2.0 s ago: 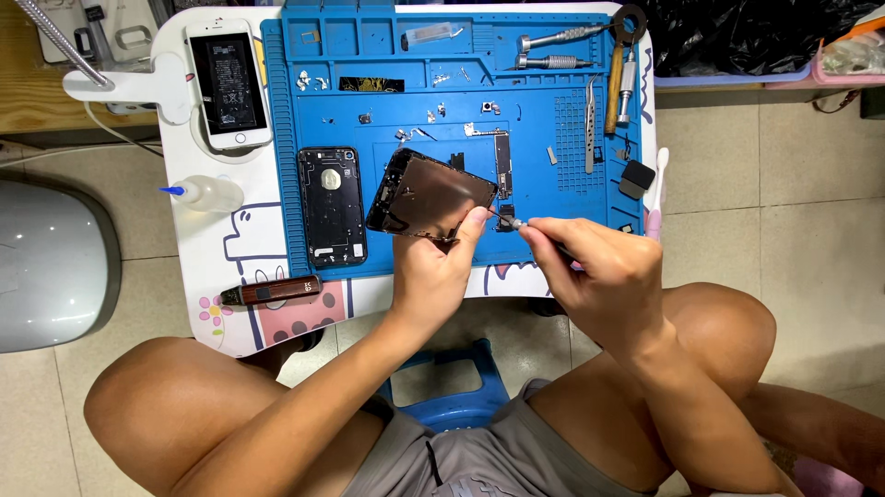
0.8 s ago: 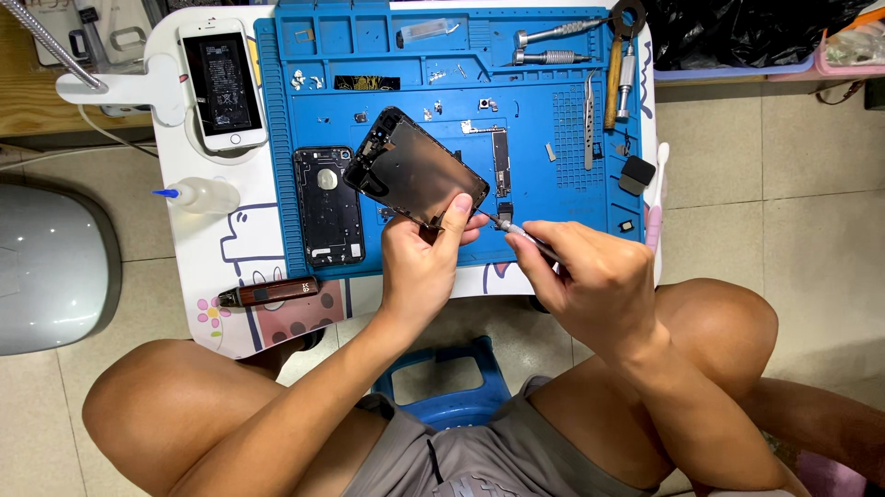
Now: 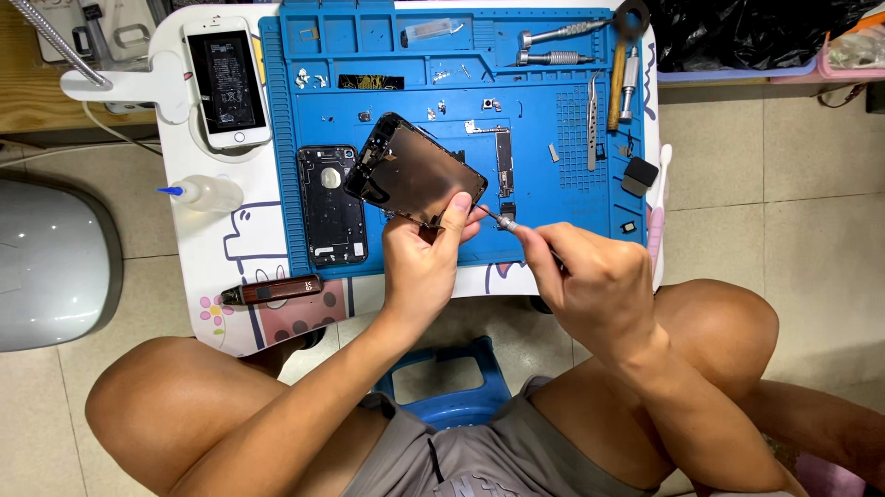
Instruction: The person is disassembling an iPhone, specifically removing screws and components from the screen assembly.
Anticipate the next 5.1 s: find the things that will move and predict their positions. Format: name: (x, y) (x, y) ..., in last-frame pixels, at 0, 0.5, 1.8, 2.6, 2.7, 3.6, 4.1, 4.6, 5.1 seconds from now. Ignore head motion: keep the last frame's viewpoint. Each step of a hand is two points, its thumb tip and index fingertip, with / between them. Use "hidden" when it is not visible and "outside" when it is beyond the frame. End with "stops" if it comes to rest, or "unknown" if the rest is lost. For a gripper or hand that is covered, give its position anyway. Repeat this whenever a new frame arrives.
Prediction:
silver precision screwdriver: (527, 235) (526, 242) (546, 227) (613, 186) (611, 186) (594, 194) stops
left hand: (470, 199)/(472, 188) (469, 203)/(473, 193) (475, 220)/(470, 211) (483, 216)/(477, 202) (483, 216)/(479, 205) (486, 225)/(485, 214) (488, 224)/(487, 217) stops
right hand: (529, 226)/(530, 247) (513, 240)/(524, 226) (538, 223)/(533, 220) (598, 176)/(590, 173) (598, 176)/(591, 160) (572, 185)/(570, 185) (563, 181)/(572, 181) (570, 190)/(569, 184) (576, 189)/(572, 186)

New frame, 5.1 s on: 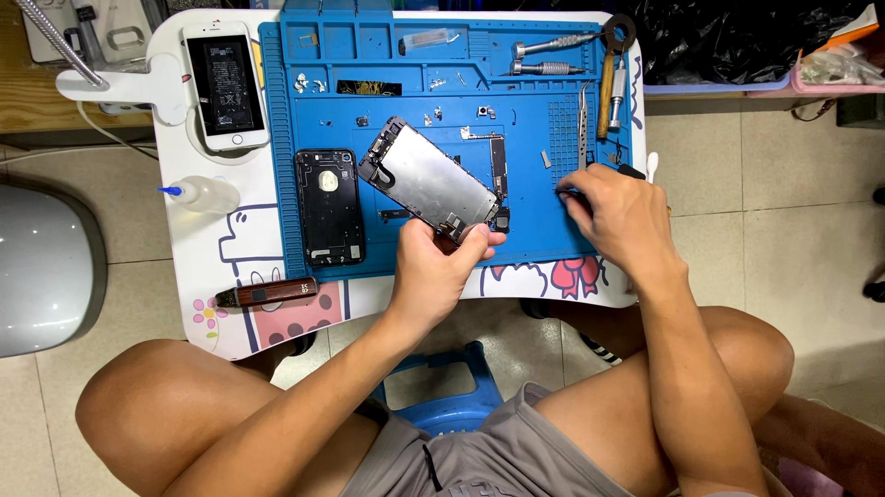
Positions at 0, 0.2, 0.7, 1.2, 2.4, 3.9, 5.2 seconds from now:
silver precision screwdriver: (582, 197) (581, 198) (594, 179) (580, 202) (530, 236) (521, 253) (517, 244)
left hand: (491, 229)/(491, 224) (489, 231)/(487, 226) (496, 225)/(492, 222) (498, 236)/(487, 210) (483, 229)/(479, 208) (471, 223)/(477, 221) (470, 218)/(474, 210)
right hand: (569, 195)/(566, 191) (565, 196)/(566, 190) (581, 188)/(583, 166) (565, 196)/(552, 184) (522, 229)/(512, 233) (507, 242)/(512, 246) (500, 241)/(508, 243)

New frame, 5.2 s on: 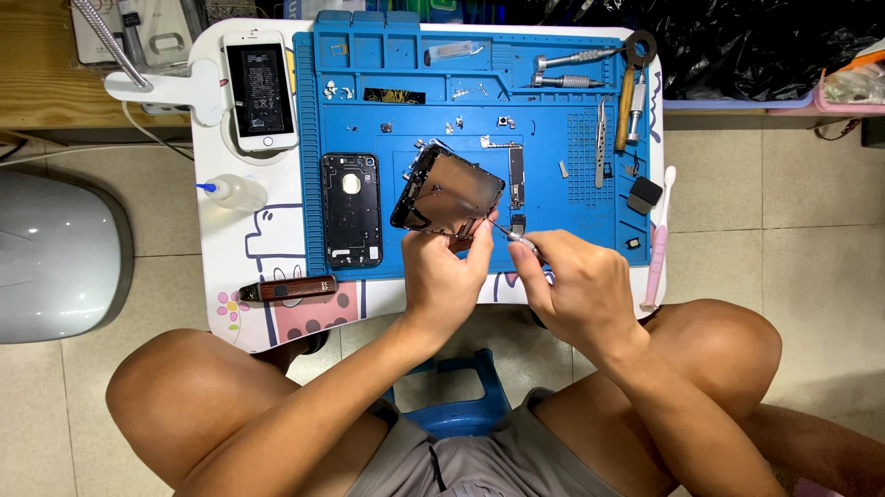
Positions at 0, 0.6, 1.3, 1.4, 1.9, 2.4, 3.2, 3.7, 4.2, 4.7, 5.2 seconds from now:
left hand: (487, 222)/(491, 214) (487, 223)/(492, 218) (489, 225)/(494, 225) (488, 225)/(495, 225) (488, 226)/(493, 227) (490, 225)/(494, 224) (493, 226)/(497, 223) (492, 227)/(493, 222) (492, 224)/(497, 222) (492, 226)/(499, 232) (492, 226)/(494, 227)

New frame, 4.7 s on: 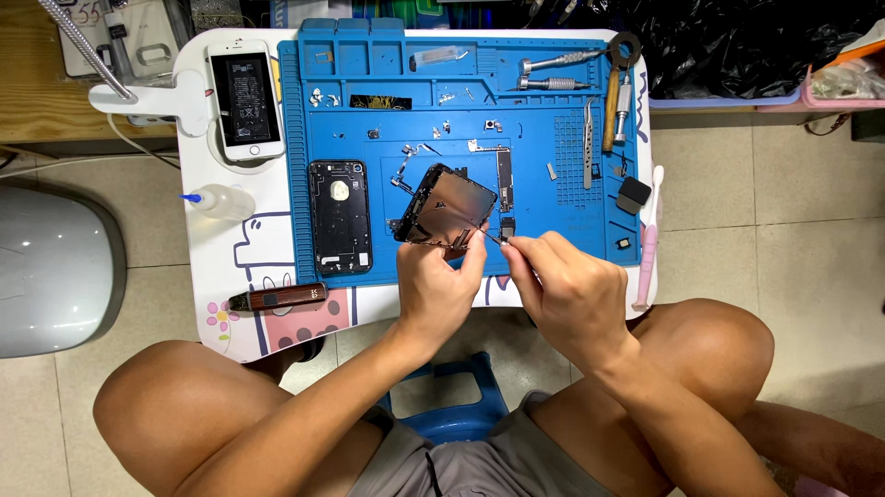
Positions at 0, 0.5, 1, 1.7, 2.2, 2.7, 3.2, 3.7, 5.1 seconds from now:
iPhone screen assembly: (445, 208) (443, 208) (450, 211) (451, 210) (444, 198) (433, 193) (435, 191) (435, 192) (444, 195)
silver precision screwdriver: (523, 257) (520, 256) (524, 261) (526, 262) (529, 260) (567, 226) (621, 203) (600, 209) (580, 211)
left hand: (479, 230)/(485, 237) (479, 231)/(481, 231) (481, 232)/(482, 231) (480, 236)/(483, 240) (489, 236)/(490, 238) (480, 235)/(479, 232) (489, 236)/(482, 226) (488, 239)/(483, 229) (493, 244)/(489, 233)
right hand: (513, 246)/(513, 248) (507, 251)/(504, 251) (512, 253)/(513, 255) (513, 256)/(512, 252) (519, 245)/(516, 256) (554, 221)/(548, 212) (604, 203)/(597, 192) (586, 203)/(579, 197) (569, 207)/(567, 202)

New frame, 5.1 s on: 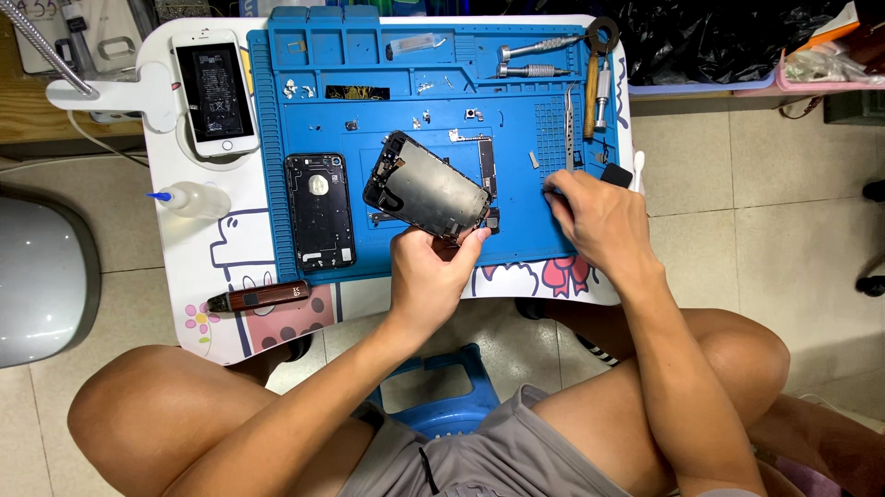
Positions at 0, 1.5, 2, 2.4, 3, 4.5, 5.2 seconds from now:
silver precision screwdriver: (564, 199) (580, 195) (564, 203) (522, 227) (519, 234) stops
right hand: (554, 195)/(551, 190) (568, 185)/(557, 180) (549, 197)/(533, 181) (516, 223)/(510, 221) (513, 228)/(506, 232) stops

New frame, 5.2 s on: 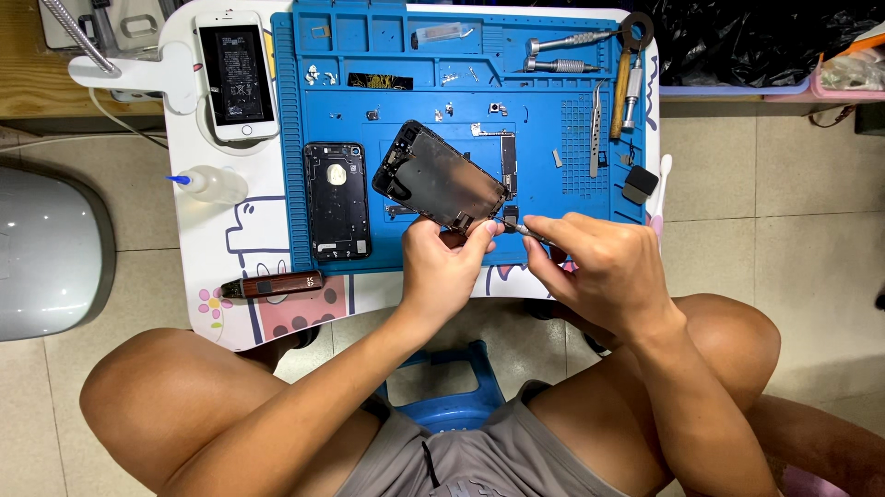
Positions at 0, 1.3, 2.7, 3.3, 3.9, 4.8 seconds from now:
right hand: (531, 231)/(525, 233) (512, 242)/(526, 224) stops

